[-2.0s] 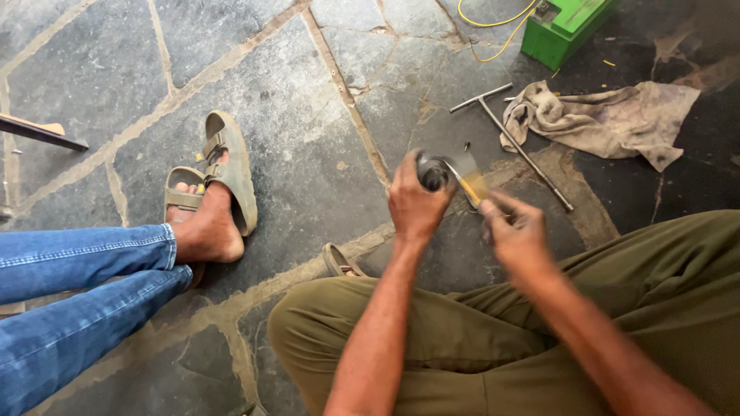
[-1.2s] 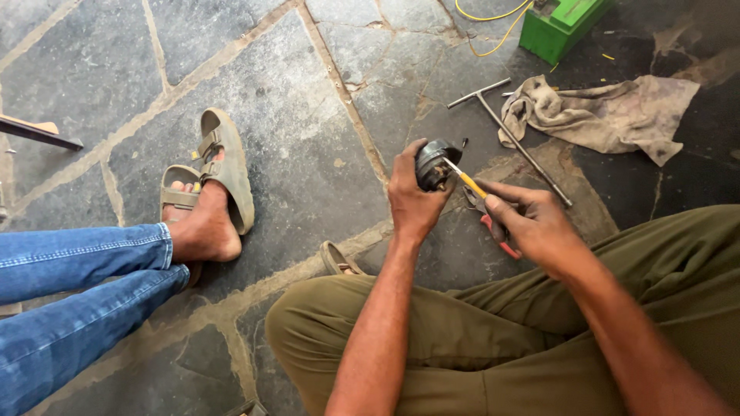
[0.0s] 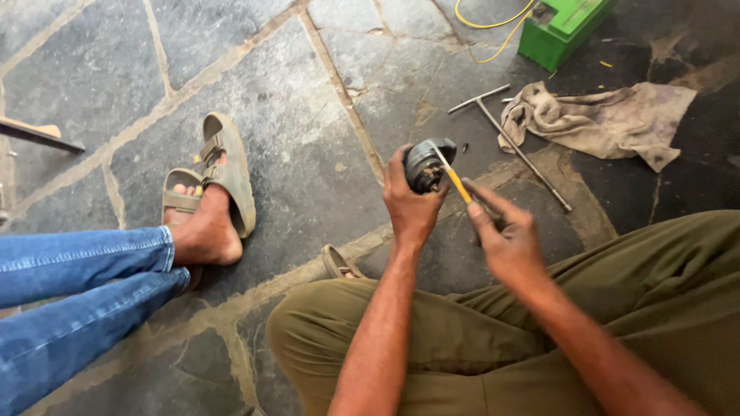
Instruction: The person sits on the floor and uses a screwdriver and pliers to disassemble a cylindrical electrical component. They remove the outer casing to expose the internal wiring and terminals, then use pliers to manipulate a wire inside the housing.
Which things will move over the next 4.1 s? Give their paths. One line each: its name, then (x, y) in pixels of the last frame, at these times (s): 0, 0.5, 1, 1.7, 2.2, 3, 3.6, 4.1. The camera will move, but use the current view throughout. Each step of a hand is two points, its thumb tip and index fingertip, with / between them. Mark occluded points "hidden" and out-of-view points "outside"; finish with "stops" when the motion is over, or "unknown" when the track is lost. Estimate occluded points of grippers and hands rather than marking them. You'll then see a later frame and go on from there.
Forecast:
green and yellow screwdriver: (469, 202) (480, 202) (476, 206) (480, 204) (487, 213) stops
round horn housing with terminals: (427, 176) (429, 175) (433, 177) (435, 182) (441, 189) stops
black snail-shaped horn body: (430, 157) (435, 157) (438, 162) (440, 167) (443, 177) stops
left hand: (448, 175)/(408, 144) (448, 178)/(414, 145) (457, 177)/(418, 146) (454, 182)/(424, 152) (454, 197)/(435, 160) (457, 203)/(437, 172) (454, 197)/(434, 162) (456, 196)/(437, 160)
right hand: (472, 211)/(469, 186) (479, 209)/(477, 188) (478, 213)/(479, 196) (479, 207)/(478, 189) (481, 223)/(489, 204) (485, 223)/(487, 206) (482, 220)/(485, 194) (483, 219)/(483, 199)

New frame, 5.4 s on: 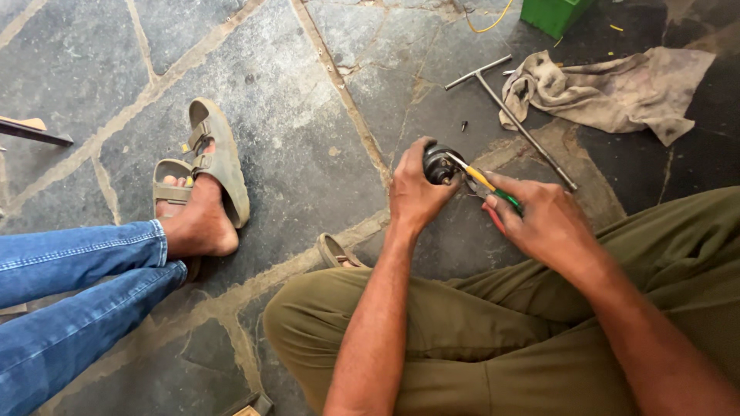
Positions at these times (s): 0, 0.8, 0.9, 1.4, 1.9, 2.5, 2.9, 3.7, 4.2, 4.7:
green and yellow screwdriver: (493, 188) (489, 190) (489, 192) (499, 179) (510, 182) (511, 186) (499, 188) (507, 179) (505, 186) (500, 190)
round horn housing with terminals: (439, 169) (443, 170) (443, 170) (439, 161) (443, 157) (449, 166) (443, 163) (433, 155) (438, 160) (441, 163)
black snail-shaped horn body: (443, 155) (444, 157) (444, 158) (451, 145) (449, 137) (457, 147) (450, 145) (443, 129) (450, 136) (454, 138)
left hand: (459, 174)/(431, 139) (459, 174)/(437, 138) (460, 172)/(438, 137) (465, 167)/(431, 129) (475, 167)/(425, 129) (467, 176)/(442, 128) (464, 171)/(434, 127) (467, 160)/(422, 117) (464, 165)/(434, 120) (461, 167)/(440, 121)
right hand: (488, 202)/(488, 175) (485, 201)/(488, 178) (483, 199)/(488, 173) (494, 196)/(500, 168) (505, 193)/(506, 169) (502, 196)/(508, 178) (494, 189)/(502, 172) (501, 188)/(504, 159) (501, 194)/(502, 170) (504, 198)/(489, 180)

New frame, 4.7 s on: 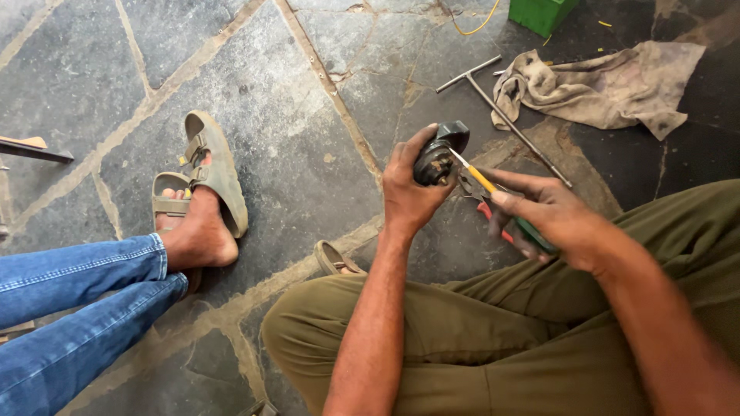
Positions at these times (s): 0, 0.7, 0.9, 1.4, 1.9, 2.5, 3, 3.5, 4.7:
green and yellow screwdriver: (495, 192) (471, 200) (475, 195) (487, 194) (509, 149) (492, 188) (490, 188) (480, 191) (481, 194)
black snail-shaped horn body: (446, 141) (441, 146) (432, 139) (441, 144) (440, 152) (438, 137) (441, 141) (437, 139) (427, 142)
left hand: (455, 170)/(432, 126) (453, 168)/(424, 128) (448, 165)/(411, 126) (453, 168)/(425, 129) (461, 162)/(418, 138) (459, 162)/(414, 122) (456, 164)/(421, 126) (452, 163)/(416, 125) (398, 146)/(415, 143)
right hand: (499, 199)/(485, 182) (471, 200)/(466, 181) (470, 201)/(467, 178) (483, 204)/(475, 179) (508, 141)/(503, 148) (490, 199)/(482, 171) (491, 199)/(479, 173) (482, 197)/(476, 174) (478, 202)/(470, 177)

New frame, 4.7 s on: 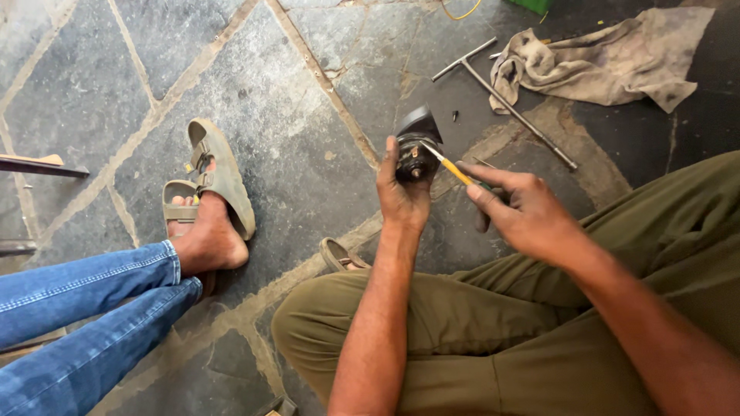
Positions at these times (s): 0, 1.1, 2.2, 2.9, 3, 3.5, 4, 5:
green and yellow screwdriver: (473, 185) (470, 187) (522, 134) (480, 153) (481, 153) (495, 145) (489, 160) (461, 173)
round horn housing with terminals: (414, 164) (422, 168) (412, 171) (382, 169) (386, 169) (433, 198) (426, 184) (431, 188)
black snail-shaped horn body: (419, 134) (423, 141) (413, 145) (384, 146) (390, 146) (438, 189) (435, 192) (441, 200)
left hand: (388, 140)/(407, 135) (407, 141)/(409, 148) (389, 140)/(409, 141) (362, 138)/(385, 145) (369, 138)/(391, 145) (439, 171)/(432, 193) (446, 186)/(424, 179) (437, 203)/(421, 169)
right hand: (470, 194)/(462, 167) (466, 193)/(463, 173) (526, 142)/(519, 122) (482, 162)/(481, 137) (482, 165)/(482, 137) (485, 158)/(505, 121) (500, 173)/(504, 147) (476, 160)/(498, 149)

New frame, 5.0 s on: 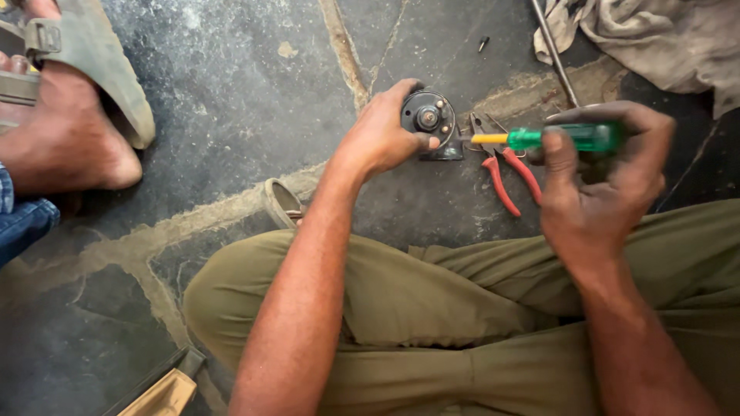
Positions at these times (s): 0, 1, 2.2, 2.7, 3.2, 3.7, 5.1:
green and yellow screwdriver: (515, 139) (490, 190) (561, 123) (519, 146) (523, 144) (522, 151) (505, 148)
round horn housing with terminals: (427, 118) (436, 94) (423, 119) (427, 126) (424, 133) (421, 136) (433, 121)
black snail-shaped horn body: (438, 139) (474, 99) (414, 87) (416, 94) (419, 96) (425, 102) (432, 82)
left hand: (433, 144)/(416, 83) (451, 105)/(423, 81) (423, 104)/(405, 83) (430, 86)/(417, 100) (425, 79)/(427, 97) (430, 73)/(427, 113) (417, 45)/(436, 70)
right hand: (551, 126)/(594, 118) (486, 154)/(514, 120) (543, 148)/(548, 106) (506, 171)/(503, 135) (516, 170)/(509, 136) (514, 172)/(504, 141) (488, 164)/(498, 134)

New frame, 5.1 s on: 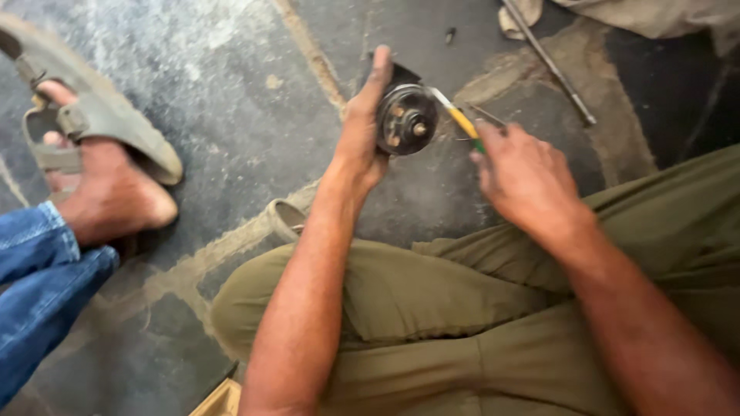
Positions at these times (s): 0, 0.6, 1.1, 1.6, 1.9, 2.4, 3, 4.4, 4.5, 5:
green and yellow screwdriver: (476, 139) (367, 185) stops
round horn housing with terminals: (408, 121) (429, 127) (481, 105) (507, 116) (521, 124) (533, 101) (522, 106) (521, 92) (520, 89) (515, 95)
black snail-shaped horn body: (395, 88) (392, 90) (389, 114) (402, 119) (392, 120) (395, 114) (395, 114) (395, 114) (394, 107) (399, 96)
dark metal diaphragm disc: hidden hidden (413, 132) (427, 139) (415, 141) (421, 137) (421, 135) (444, 171) stops
left hand: (379, 55)/(406, 73) (403, 66)/(434, 98) (412, 72)/(422, 99) (426, 100)/(380, 100) (425, 102)/(381, 89) (420, 140)/(402, 127) (423, 132)/(406, 123) (387, 101)/(372, 77) (408, 111)/(383, 68) (437, 155)/(441, 120)
right hand: (471, 155)/(478, 124) (421, 167)/(434, 96) (522, 105)/(489, 75) (565, 92)/(483, 82) (572, 84)/(482, 95) (586, 80)/(508, 72) (578, 80)/(498, 79) (584, 81)/(516, 78) (582, 80)/(514, 69) (588, 62)/(510, 79)

